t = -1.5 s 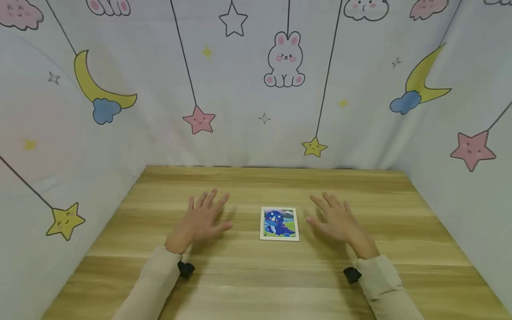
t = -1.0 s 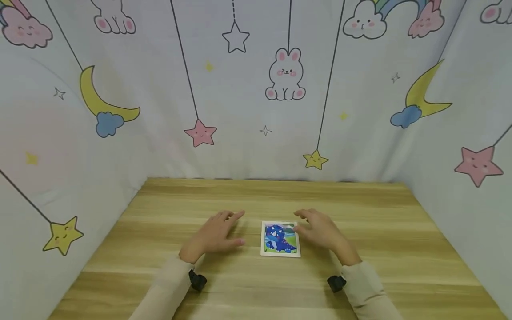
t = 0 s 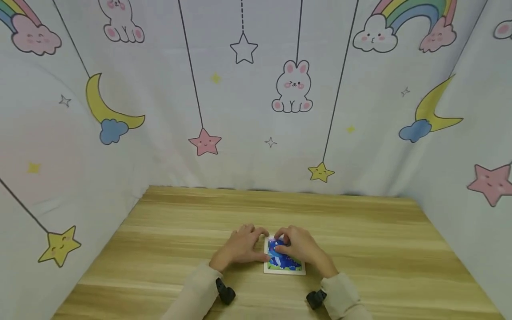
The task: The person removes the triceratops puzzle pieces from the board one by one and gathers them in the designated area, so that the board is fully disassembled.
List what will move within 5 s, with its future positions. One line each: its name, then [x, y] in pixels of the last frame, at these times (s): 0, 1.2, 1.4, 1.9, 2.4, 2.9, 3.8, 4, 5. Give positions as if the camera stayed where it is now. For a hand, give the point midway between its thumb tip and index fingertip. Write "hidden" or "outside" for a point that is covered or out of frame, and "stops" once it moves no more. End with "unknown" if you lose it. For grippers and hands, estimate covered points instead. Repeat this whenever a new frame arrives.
pink and blue puzzle corner piece: [272, 244] [272, 245] [273, 244] [281, 241] [309, 238] [313, 239] stops
right hand: [271, 242] [267, 243] [268, 241] [277, 233] [305, 230] [307, 228] [278, 243] [278, 243] [287, 235]

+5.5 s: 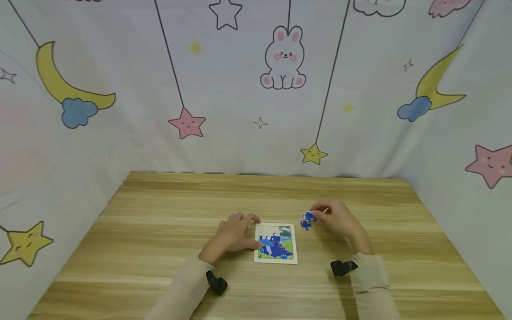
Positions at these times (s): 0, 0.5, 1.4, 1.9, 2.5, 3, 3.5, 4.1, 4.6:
blue dinosaur frill puzzle piece: [310, 217] [320, 223] stops
teal mountain puzzle corner piece: [286, 232] [286, 232] [286, 230] [305, 224] [338, 224] stops
right hand: [306, 211] [316, 217] [280, 230] [302, 216] [331, 213] [330, 211] [291, 216] [263, 238] [268, 230]

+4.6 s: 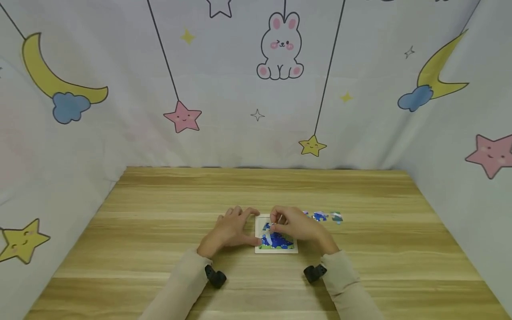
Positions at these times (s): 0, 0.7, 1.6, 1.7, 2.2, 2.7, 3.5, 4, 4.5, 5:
light blue dinosaur snout puzzle piece: [268, 228] [306, 222] [308, 233] stops
dark blue dinosaur body puzzle piece: [274, 233] [274, 233] [274, 233] [274, 233] [273, 227] [278, 227] [326, 230] stops
right hand: [267, 224] [303, 221] [284, 222] [276, 223] [267, 227] [275, 223] [320, 222] [321, 225] [321, 225] [290, 221]

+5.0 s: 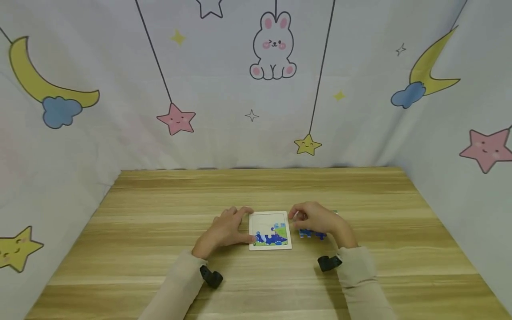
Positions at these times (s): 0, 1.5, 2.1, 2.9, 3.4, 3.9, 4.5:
green and light blue puzzle piece: [281, 229] [304, 218] [336, 229] stops
right hand: [287, 221] [303, 213] [333, 225] [305, 215] [262, 228] [257, 237] [258, 234]

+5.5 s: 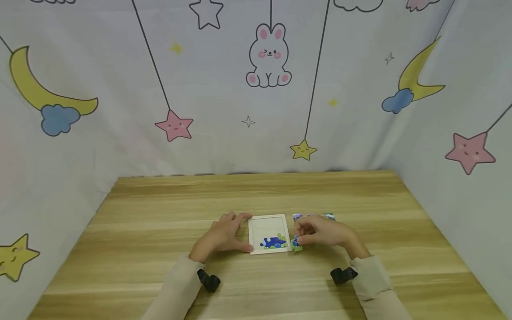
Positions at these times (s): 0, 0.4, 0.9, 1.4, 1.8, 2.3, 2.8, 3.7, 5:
blue and green dinosaur foot puzzle piece: [297, 244] [307, 253] stops
dark blue dinosaur legs puzzle piece: [270, 243] [270, 243] [270, 243] [270, 243] [270, 243] [269, 241] [285, 228] [310, 224] [321, 253]
right hand: [292, 239] [302, 245] [300, 243] [271, 238] [266, 243] [267, 241] [281, 234] [309, 226] [322, 248]

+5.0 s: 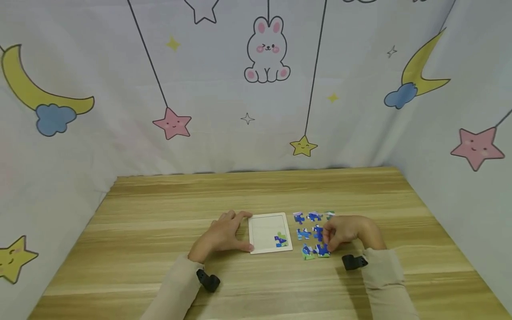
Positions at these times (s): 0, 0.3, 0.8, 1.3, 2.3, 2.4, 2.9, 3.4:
blue and green dinosaur tail puzzle piece: [281, 240] [281, 240] [281, 240] [281, 241] [318, 234] [324, 237] [341, 249] [340, 248]
right hand: [323, 246] [322, 241] [284, 232] [275, 238] [312, 227] [319, 228] [335, 239] [334, 238]

